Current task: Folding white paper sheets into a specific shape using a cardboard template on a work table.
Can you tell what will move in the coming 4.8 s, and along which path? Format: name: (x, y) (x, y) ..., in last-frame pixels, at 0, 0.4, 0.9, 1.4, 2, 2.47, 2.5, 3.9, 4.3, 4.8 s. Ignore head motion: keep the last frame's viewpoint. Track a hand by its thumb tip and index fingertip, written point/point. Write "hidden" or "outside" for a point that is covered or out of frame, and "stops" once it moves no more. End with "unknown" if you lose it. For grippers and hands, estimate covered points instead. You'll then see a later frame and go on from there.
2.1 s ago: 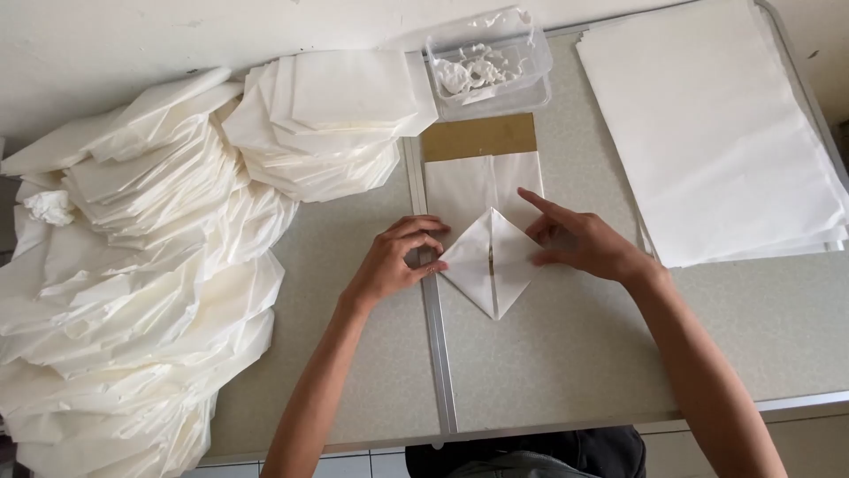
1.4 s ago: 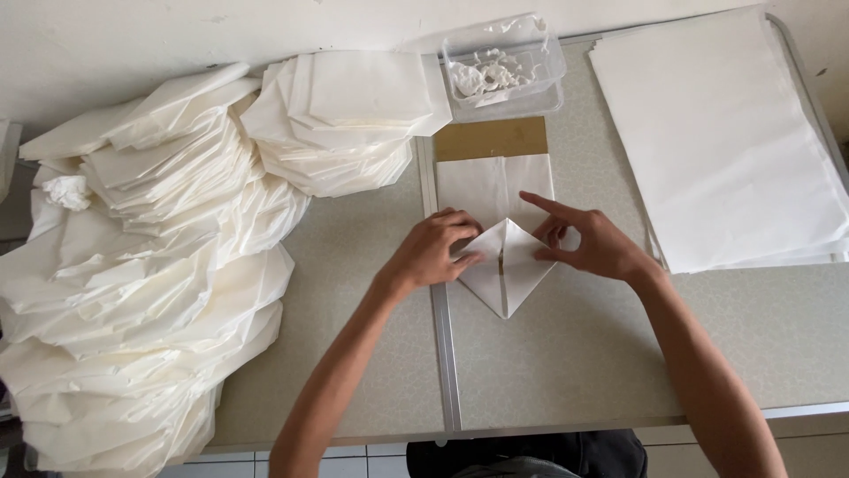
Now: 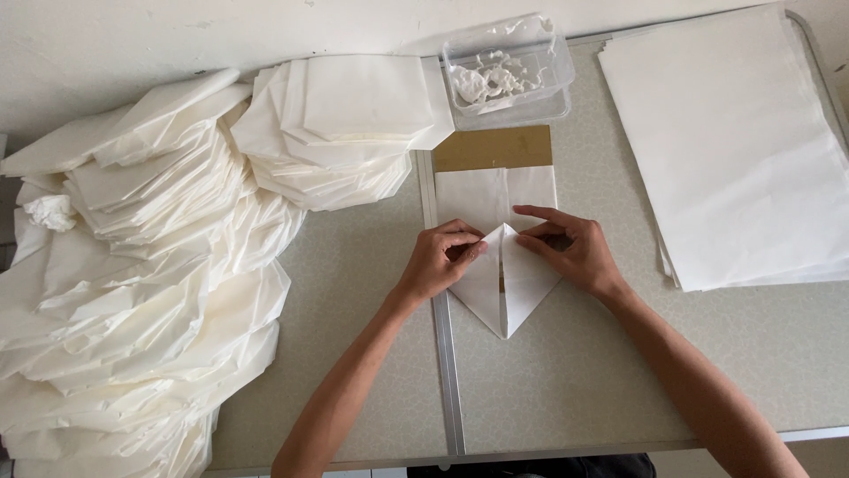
left hand: (484, 244)/(486, 247) (485, 242)/(489, 234) (491, 267)/(495, 251) (489, 261)/(501, 247) (469, 233)/(481, 202) (469, 249)/(485, 210) (468, 249)/(485, 210) (488, 261)/(498, 217) stops
right hand: (523, 241)/(516, 208) (523, 254)/(513, 219) (525, 259)/(511, 217) (526, 266)/(509, 229) (525, 251)/(517, 210) (526, 247)/(517, 212) (527, 246)/(518, 212) (524, 244)/(494, 242) (524, 245)/(498, 241) (542, 240)/(516, 241)

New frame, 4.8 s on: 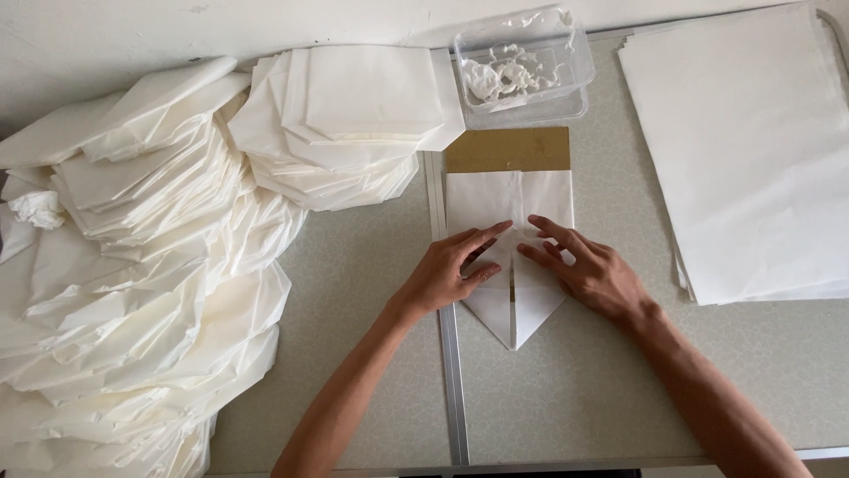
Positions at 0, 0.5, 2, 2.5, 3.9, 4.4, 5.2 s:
left hand: (501, 268)/(510, 222) (495, 269)/(506, 228) (497, 269)/(492, 213) (498, 265)/(497, 218) (524, 281)/(515, 251) (512, 261)/(508, 261) (524, 284)/(509, 263)
right hand: (553, 250)/(527, 251) (561, 236)/(538, 226) (541, 262)/(524, 242) (548, 249)/(528, 228) (550, 263)/(532, 243) (537, 270)/(528, 226) (539, 269)/(529, 232)

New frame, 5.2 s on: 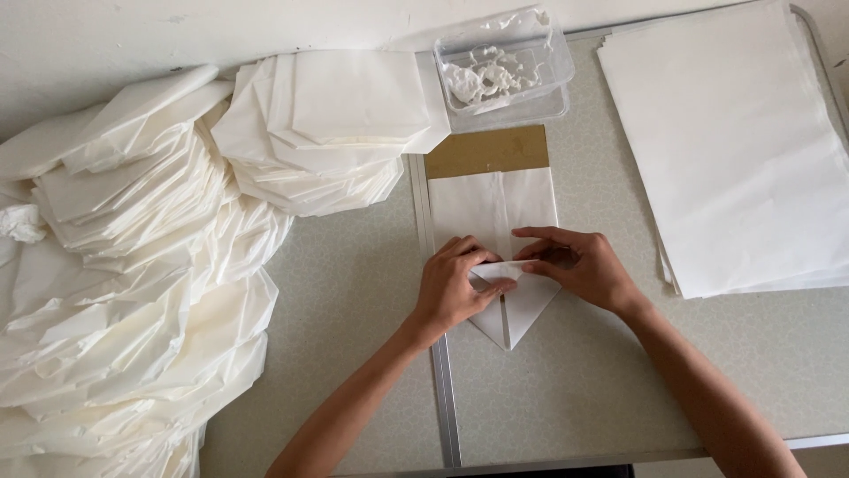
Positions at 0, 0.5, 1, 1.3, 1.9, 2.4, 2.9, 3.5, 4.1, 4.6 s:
left hand: (512, 284)/(497, 264) (516, 292)/(497, 264) (510, 291)/(498, 256) (509, 290)/(497, 236) (480, 263)/(494, 230) (493, 277)/(493, 242) (483, 285)/(501, 279) (514, 336)/(513, 279) (499, 296)/(508, 279) (509, 323)/(500, 305)
right hand: (526, 269)/(515, 233) (532, 254)/(513, 214) (521, 259)/(508, 225) (504, 269)/(497, 225) (515, 274)/(515, 210) (500, 286)/(505, 217) (534, 295)/(527, 219) (512, 304)/(511, 230) (538, 354)/(510, 349) (537, 332)/(519, 307)

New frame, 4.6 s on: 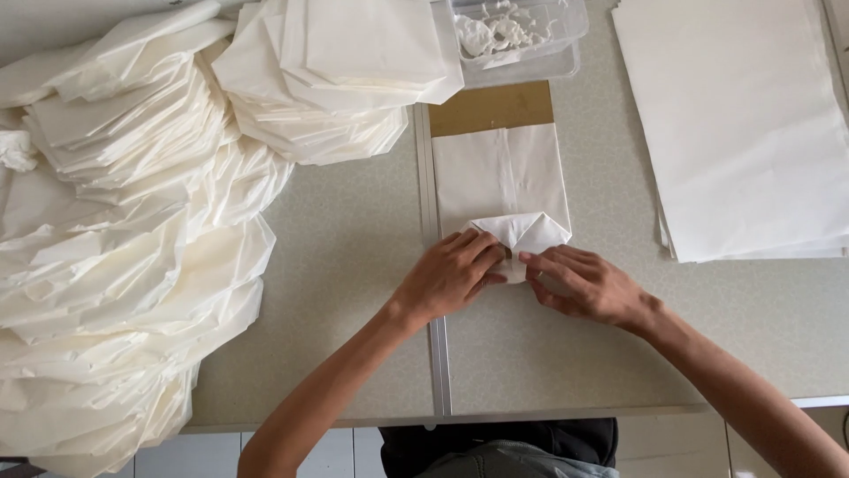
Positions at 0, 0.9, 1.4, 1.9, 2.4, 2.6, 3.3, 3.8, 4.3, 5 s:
left hand: (507, 278)/(499, 261) (496, 277)/(490, 272) (494, 275)/(487, 270) (488, 281)/(480, 275) (499, 273)/(485, 274) (494, 262)/(485, 268) (481, 261)/(471, 268) (500, 281)/(492, 262) (489, 255)/(487, 242) (492, 260)/(490, 257)
right hand: (534, 287)/(518, 260) (534, 274)/(520, 246) (541, 262)/(512, 242) (544, 269)/(525, 245) (547, 260)/(542, 218) (538, 269)/(551, 208) (542, 248)/(553, 188) (528, 278)/(534, 204) (522, 254)/(532, 197) (535, 257)/(524, 216)

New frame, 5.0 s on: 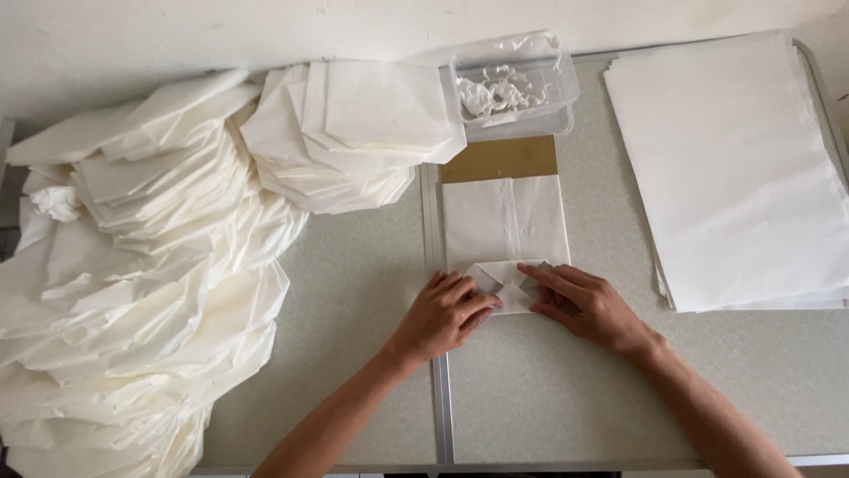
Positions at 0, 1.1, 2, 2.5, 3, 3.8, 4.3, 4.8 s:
white folded paper bag: (507, 244) (508, 250) (513, 263) (514, 262) (513, 261) (514, 259) (511, 256) (508, 248)
left hand: (493, 310)/(492, 306) (489, 316)/(494, 303) (492, 332)/(479, 327) (494, 336)/(478, 332) (494, 339)/(492, 327) (493, 322)/(499, 297) (503, 311)/(499, 259) (513, 303)/(504, 262)
right hand: (534, 308)/(522, 269) (481, 157)/(484, 114) (528, 316)/(516, 302) (510, 348)/(506, 339) (530, 351)/(527, 327) (529, 326)/(529, 266) (527, 316)/(540, 253) (528, 305)/(535, 248)

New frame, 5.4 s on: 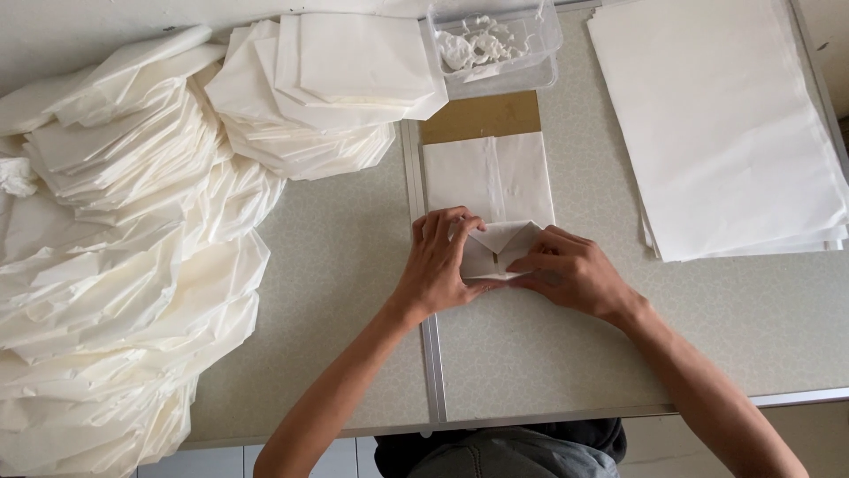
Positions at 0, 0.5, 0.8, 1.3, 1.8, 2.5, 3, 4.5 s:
left hand: (501, 288)/(484, 229) (499, 288)/(490, 212) (502, 286)/(494, 212) (503, 287)/(495, 215) (499, 266)/(490, 224) (494, 257)/(489, 243) (492, 256)/(491, 248) (490, 269)/(486, 244)
right hand: (515, 282)/(511, 269) (516, 283)/(513, 276) (505, 284)/(502, 257) (507, 278)/(502, 248) (503, 261)/(504, 228) (508, 256)/(516, 194) (509, 257)/(505, 202) (504, 272)/(501, 209)

